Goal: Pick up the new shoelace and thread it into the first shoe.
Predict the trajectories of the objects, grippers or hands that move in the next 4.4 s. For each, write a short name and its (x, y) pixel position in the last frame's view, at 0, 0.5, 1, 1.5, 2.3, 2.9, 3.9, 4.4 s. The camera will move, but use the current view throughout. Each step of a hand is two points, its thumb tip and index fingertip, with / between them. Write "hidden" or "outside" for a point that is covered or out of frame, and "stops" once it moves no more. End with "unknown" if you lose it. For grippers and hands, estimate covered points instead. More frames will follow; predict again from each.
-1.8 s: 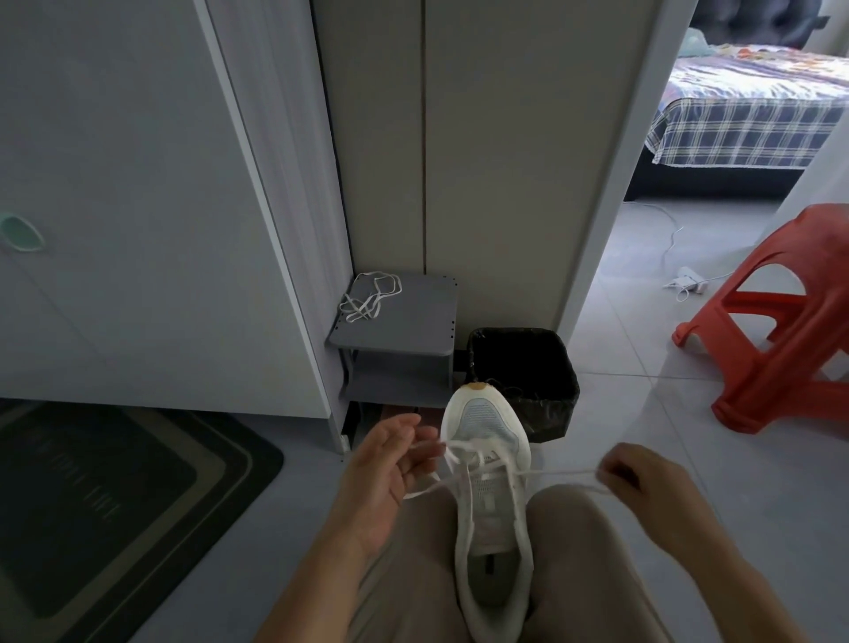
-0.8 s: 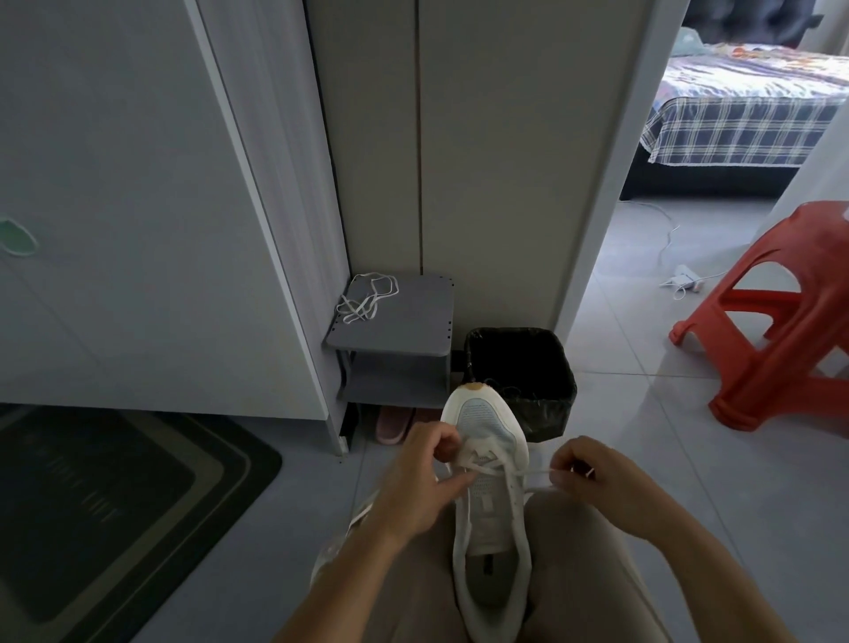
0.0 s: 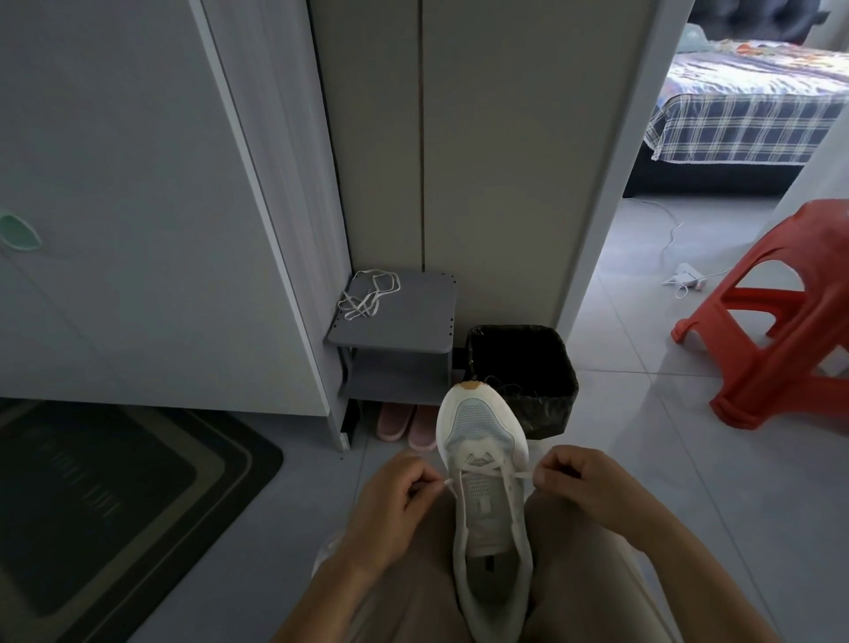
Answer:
white shoelace: (484, 468) (484, 468) (494, 471) (501, 467) (444, 443) (446, 453) (491, 448) (492, 447)
left hand: (451, 478)/(442, 487) (444, 471)/(448, 471) (526, 498)/(530, 476) (576, 520)/(570, 527) (371, 455)/(378, 477) (462, 399)/(466, 421) (502, 446)/(489, 426) (491, 442)/(490, 430)
right hand: (531, 472)/(533, 485) (544, 471)/(541, 485) (537, 458)/(525, 484) (559, 467)/(542, 460) (529, 406)/(515, 399) (447, 433)/(436, 416) (495, 440)/(485, 451) (504, 426)/(492, 431)

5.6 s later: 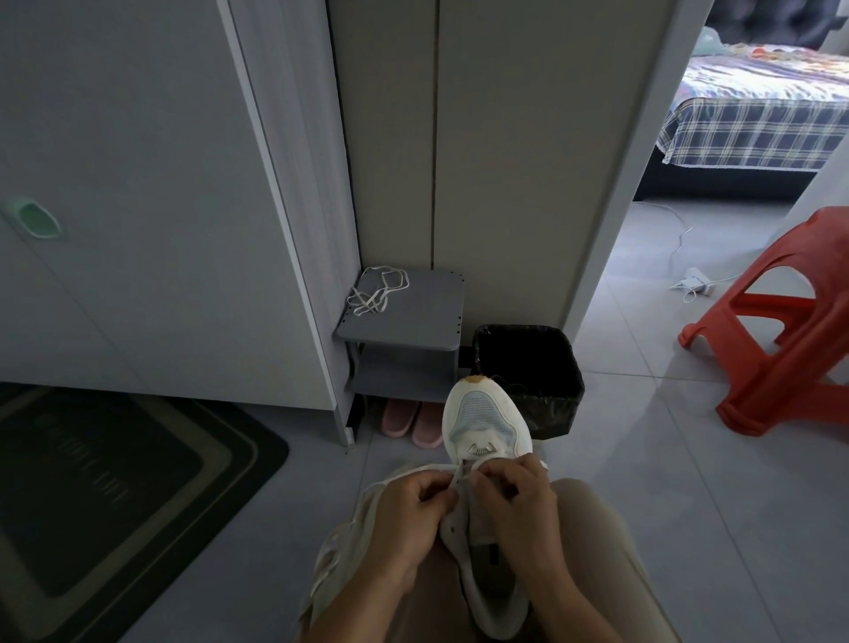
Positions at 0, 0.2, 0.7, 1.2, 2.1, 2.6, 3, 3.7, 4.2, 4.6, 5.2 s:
white shoelace: (466, 465) (464, 466) (466, 466) (461, 468) (491, 484) (447, 485) (480, 473) (462, 427) (447, 400) (477, 464) (451, 466)
left hand: (456, 489)/(469, 475) (457, 488)/(469, 475) (454, 487)/(468, 475) (408, 466)/(415, 478) (458, 469)/(461, 469) (347, 510)/(356, 511) (451, 459)/(463, 463) (455, 400)/(471, 366) (398, 280)/(415, 269) (478, 423)/(475, 423) (363, 450)/(364, 429)
right hand: (469, 476)/(473, 477) (467, 478)/(472, 479) (463, 493)/(469, 492) (481, 482)/(477, 457) (535, 466)/(521, 462) (510, 466)/(508, 456) (528, 462)/(522, 454) (453, 427)/(451, 402) (480, 438)/(469, 417) (519, 375)/(498, 391) (533, 378)/(523, 376)

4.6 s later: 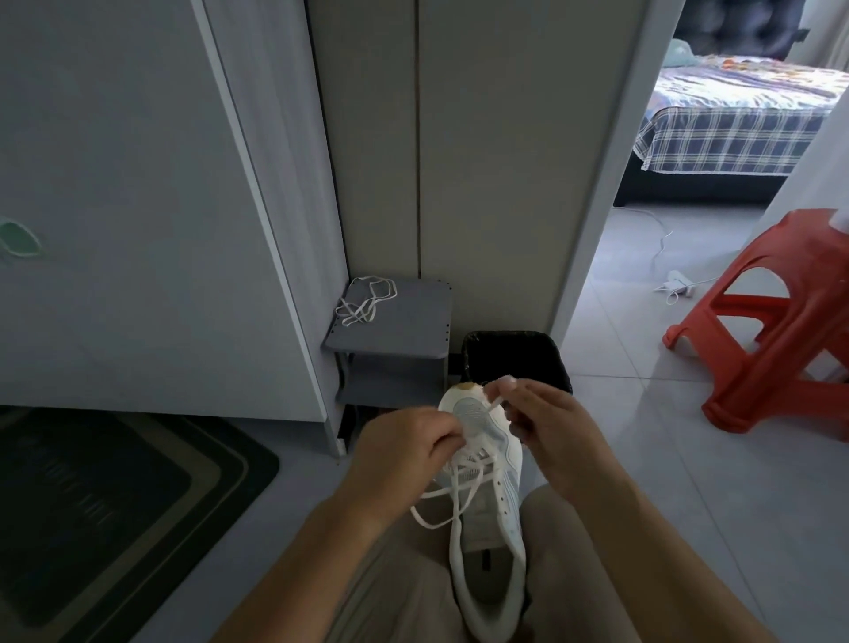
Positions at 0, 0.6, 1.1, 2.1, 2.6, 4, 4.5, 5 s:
white shoelace: (464, 471) (440, 473) (469, 457) (474, 474) (480, 469) (486, 473) (480, 480) (489, 476)
left hand: (465, 430)/(462, 430) (352, 461)/(353, 440) (462, 427)/(473, 433) (487, 486)/(489, 488) (498, 480)/(505, 480) (434, 462)/(440, 437) (459, 489)/(461, 483) (451, 488)/(453, 492)
right hand: (503, 381)/(483, 397) (517, 383)/(506, 382) (478, 427)/(481, 423) (495, 489)/(501, 480) (509, 495)/(501, 486) (650, 470)/(630, 474) (582, 471)/(572, 460) (620, 475)/(620, 484)

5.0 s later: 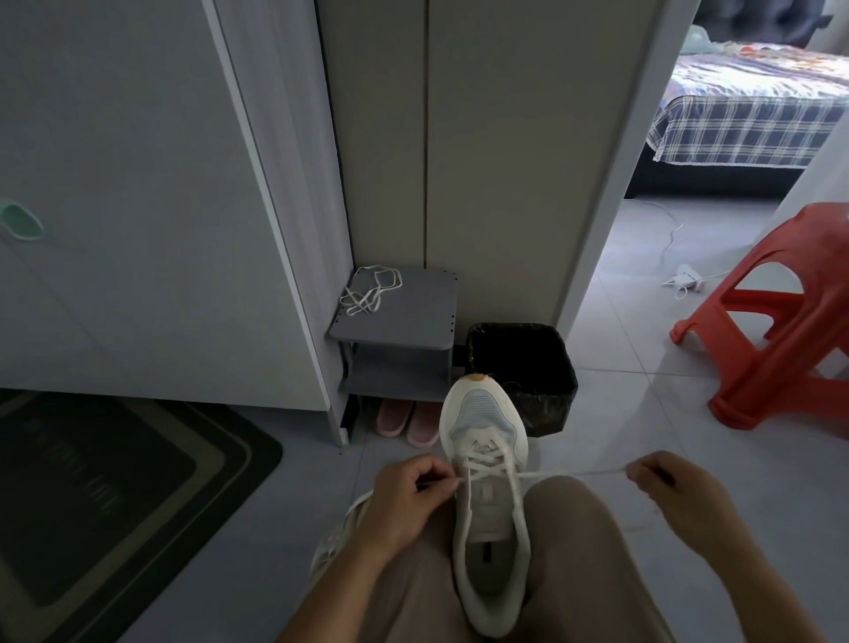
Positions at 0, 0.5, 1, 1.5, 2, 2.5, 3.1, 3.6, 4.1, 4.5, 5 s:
white sneaker: (488, 506) (486, 505) (489, 505) (489, 501) (492, 487) (488, 510) stops
white shoelace: (494, 469) (484, 464) (487, 466) (489, 475) (485, 465) (489, 447) (475, 439) (489, 467) (487, 472) stops
left hand: (455, 480)/(457, 485) (468, 467)/(462, 465) (498, 534)/(471, 489) (502, 541)/(499, 544) (508, 491)/(500, 486) (437, 422)/(439, 425) (416, 427)/(413, 428) (493, 583)/(488, 515) (483, 519)/(470, 520) (484, 530)/(473, 528) (488, 528)/(478, 524)
right hand: (626, 471)/(628, 480) (503, 478)/(505, 476) (531, 488)/(538, 499) (547, 468)/(557, 483) (515, 488)/(528, 505) (619, 477)/(611, 476) (775, 348)/(712, 357) (712, 332)/(701, 318) (518, 480)/(517, 487) (518, 479)/(520, 485) (503, 476)/(502, 484)

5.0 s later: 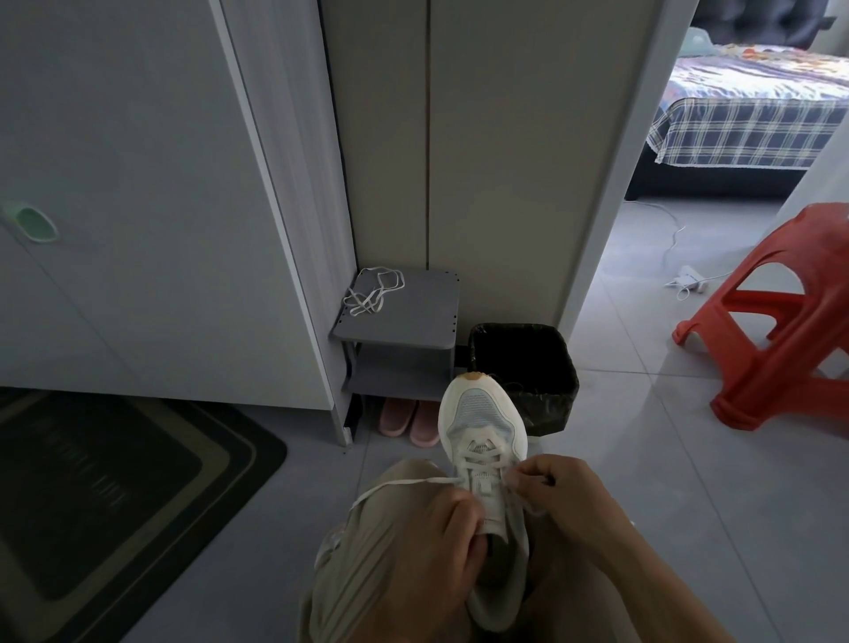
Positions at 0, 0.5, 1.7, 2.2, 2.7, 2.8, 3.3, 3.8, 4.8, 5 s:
white shoelace: (484, 467) (481, 467) (485, 465) (470, 470) (481, 472) (477, 469) (463, 469) (465, 481) (501, 465) (504, 468)
left hand: (488, 519)/(478, 515) (468, 471)/(468, 458) (473, 479)/(474, 457) (333, 516)/(333, 504) (477, 476)/(470, 469) (460, 470)/(460, 471) (435, 462)/(435, 465) (458, 458)/(488, 455) (485, 446)/(486, 464) (485, 455)/(490, 461)
right hand: (503, 470)/(502, 477) (491, 473)/(485, 476) (516, 462)/(511, 463) (517, 476)/(510, 462) (496, 477)/(485, 457) (496, 486)/(488, 473) (505, 488)/(494, 489) (437, 522)/(423, 525) (579, 482)/(575, 474) (554, 481)/(551, 488)

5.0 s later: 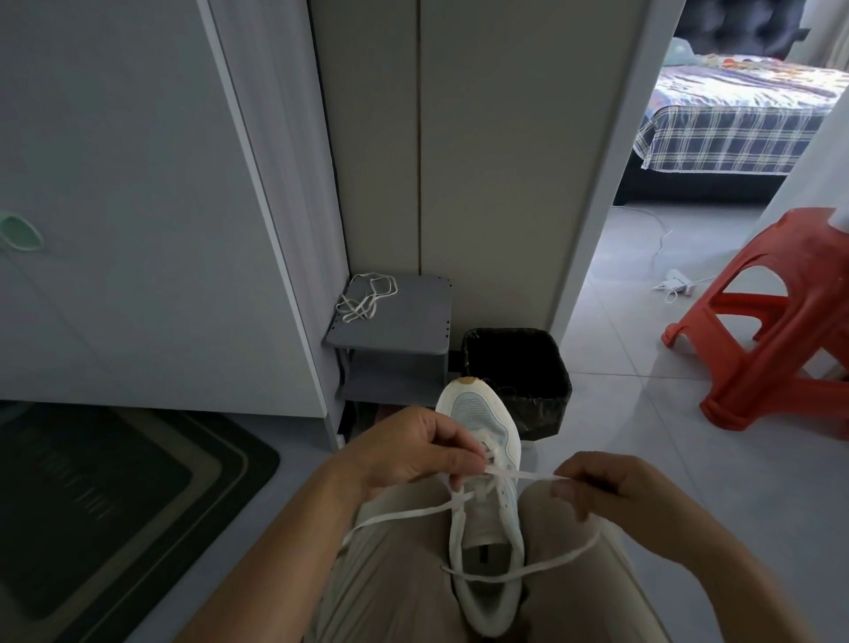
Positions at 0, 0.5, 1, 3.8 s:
white shoelace: (500, 475) (475, 471) stops
left hand: (481, 462)/(486, 468) (431, 437)/(432, 410) (490, 474)/(491, 462) (467, 486)/(467, 489)
right hand: (550, 487)/(547, 494) (517, 470)/(508, 492) (472, 460)/(471, 486) (487, 521)/(466, 513)

